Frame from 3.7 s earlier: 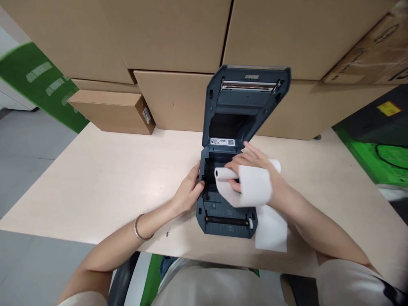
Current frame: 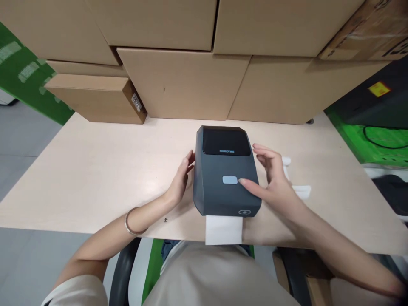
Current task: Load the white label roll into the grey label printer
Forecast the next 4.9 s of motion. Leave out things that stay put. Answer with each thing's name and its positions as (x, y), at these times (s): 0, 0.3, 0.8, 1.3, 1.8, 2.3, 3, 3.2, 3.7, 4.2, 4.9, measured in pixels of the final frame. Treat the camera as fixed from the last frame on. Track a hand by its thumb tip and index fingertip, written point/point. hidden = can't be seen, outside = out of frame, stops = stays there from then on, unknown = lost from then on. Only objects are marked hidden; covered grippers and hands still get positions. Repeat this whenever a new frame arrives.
grey label printer: (226, 170) (225, 171) (225, 171) (224, 170) (224, 170) (224, 170) (223, 151) stops
large white label roll: hidden hidden hidden hidden hidden hidden (220, 157) (220, 157) (216, 158) (245, 145) (254, 147)
left hand: (182, 162)/(197, 149) (208, 185)/(189, 149) (206, 185)/(192, 150) (188, 164)/(187, 149) (189, 164)/(188, 150) (187, 163)/(190, 150) (205, 172)/(191, 149) (205, 168)/(191, 148) (201, 167)/(193, 149) stops
right hand: (243, 177)/(252, 153) (237, 185)/(231, 168) (237, 186)/(240, 162) (228, 205)/(230, 190) (229, 201)/(228, 188) (225, 214)/(222, 209) (273, 84)/(257, 78) (249, 54)/(256, 31) (217, 166)/(217, 153) (241, 157)/(244, 132) (259, 153)/(258, 132)

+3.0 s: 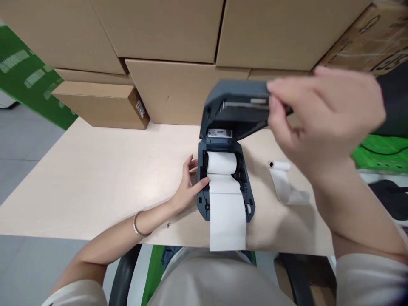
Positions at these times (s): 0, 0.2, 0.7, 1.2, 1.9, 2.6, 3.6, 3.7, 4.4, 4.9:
grey label printer: (226, 157) (225, 153) (223, 155) (223, 155) (223, 155) (223, 155) (223, 155) (223, 155) (223, 155) (230, 169)
large white label roll: (222, 162) (222, 162) (218, 163) (246, 151) (254, 152) stops
small white paper roll: (280, 166) (280, 166) (280, 166) hidden hidden (305, 179) (219, 169) stops
left hand: (208, 178)/(193, 154) (207, 173)/(194, 153) (204, 172)/(195, 155) (203, 171)/(195, 155) (202, 172)/(195, 154) (203, 172)/(195, 155) (205, 173)/(194, 154) (206, 173)/(194, 153) (218, 243)/(229, 253) (224, 245)/(231, 253)
right hand: (274, 98)/(259, 91) (251, 70)/(257, 49) (219, 171)/(219, 158) (243, 163)/(246, 139) (259, 158)/(257, 138) (296, 181)/(275, 174) (216, 224)/(215, 190) (213, 228)/(213, 192) (282, 109)/(283, 79) (293, 160)/(256, 155)

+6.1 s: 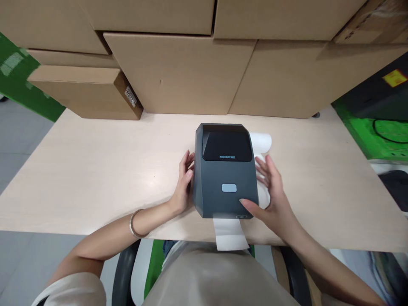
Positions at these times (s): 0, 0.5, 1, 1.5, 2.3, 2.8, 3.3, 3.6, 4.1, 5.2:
grey label printer: (226, 170) (226, 170) (224, 161) (222, 146) (221, 149) (221, 145) stops
large white label roll: (260, 143) (260, 143) (260, 143) (260, 143) (260, 143) (260, 143) (260, 143) (260, 143) (260, 143) (219, 153)
small white paper roll: (217, 162) (217, 162) (217, 162) (217, 162) (217, 162) (217, 162) (221, 158) (307, 138) (282, 151) (284, 153)
left hand: (189, 168)/(187, 151) (190, 164)/(193, 150) (199, 167)/(192, 149) (207, 167)/(187, 144) (206, 170)/(197, 146) (209, 167)/(199, 147) (199, 166)/(201, 147) (198, 165)/(202, 148) (198, 165)/(201, 147) (198, 166)/(199, 145)
right hand: (239, 195)/(263, 153) (230, 211)/(225, 188) (272, 152)/(283, 125) (266, 9)/(258, 15) (229, 140)/(226, 142) (225, 122)/(226, 127) (219, 159)/(217, 156) (292, 143)/(291, 133) (267, 153)/(266, 134) (222, 163)/(211, 145)

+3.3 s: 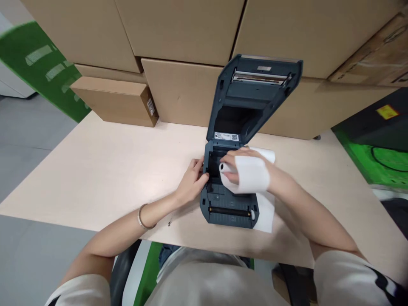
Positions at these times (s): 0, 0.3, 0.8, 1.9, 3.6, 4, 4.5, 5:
grey label printer: (228, 156) (228, 156) (228, 156) (228, 156) (240, 174) (233, 180) stops
large white label roll: (263, 156) (263, 156) (263, 156) (227, 163) hidden hidden hidden hidden
small white paper roll: (229, 167) (310, 157) (286, 168) stops
left hand: (207, 173)/(210, 156) (207, 172)/(211, 156) (206, 172)/(210, 156) (206, 173)/(208, 154) (190, 160)/(196, 150) (216, 181)/(192, 151) (217, 184)/(201, 149) (200, 164)/(195, 150)
right hand: (227, 168)/(225, 166) (296, 161)/(295, 151) (272, 168)/(271, 150) (229, 172)/(219, 154) (280, 158)/(264, 169) (243, 188)/(243, 165) (245, 189)/(240, 168) (240, 211)/(234, 198)

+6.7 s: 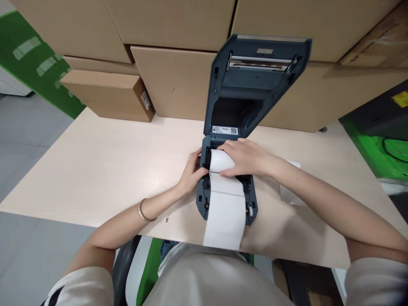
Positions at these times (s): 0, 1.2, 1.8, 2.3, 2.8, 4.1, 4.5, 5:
large white label roll: (224, 161) (265, 147) stops
small white paper roll: hidden (289, 163) (259, 168) (222, 165) stops
left hand: (206, 170)/(205, 149) (206, 169)/(206, 149) (205, 169)/(205, 149) (206, 169)/(205, 149) (207, 169)/(205, 149) (218, 216)/(222, 217) (218, 214)/(221, 219) (221, 225)/(230, 213)
right hand: (221, 171)/(217, 154) (288, 166)/(281, 157) (260, 175)/(248, 169) (228, 169)/(225, 162) (216, 208)/(218, 180) (240, 160)/(248, 141) (239, 160)/(241, 142) (234, 159)/(243, 142)

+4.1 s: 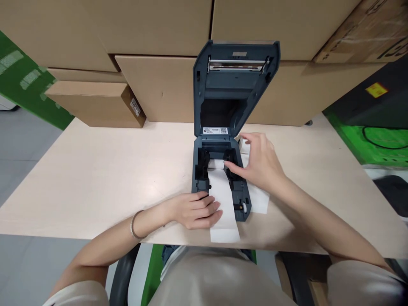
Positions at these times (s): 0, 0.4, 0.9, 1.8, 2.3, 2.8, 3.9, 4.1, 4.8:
grey label printer: (219, 151) (219, 151) (219, 151) (219, 151) (219, 151) (219, 151) (222, 175) (222, 175) (224, 172)
left hand: (214, 215)/(217, 216) (213, 214)/(217, 218) (217, 225)/(225, 212) (220, 222)/(229, 202) (220, 216)/(227, 211) (217, 238)/(220, 236) (207, 200)/(186, 167) (207, 201)/(183, 168) (219, 210)/(225, 183)
right hand: (230, 159)/(237, 140) (230, 159)/(231, 141) (226, 159)/(234, 141) (229, 158)/(233, 140) (225, 159)/(234, 140) (289, 66)/(296, 32) (235, 188)/(241, 162) (236, 190)/(252, 160) (227, 220)/(224, 195)

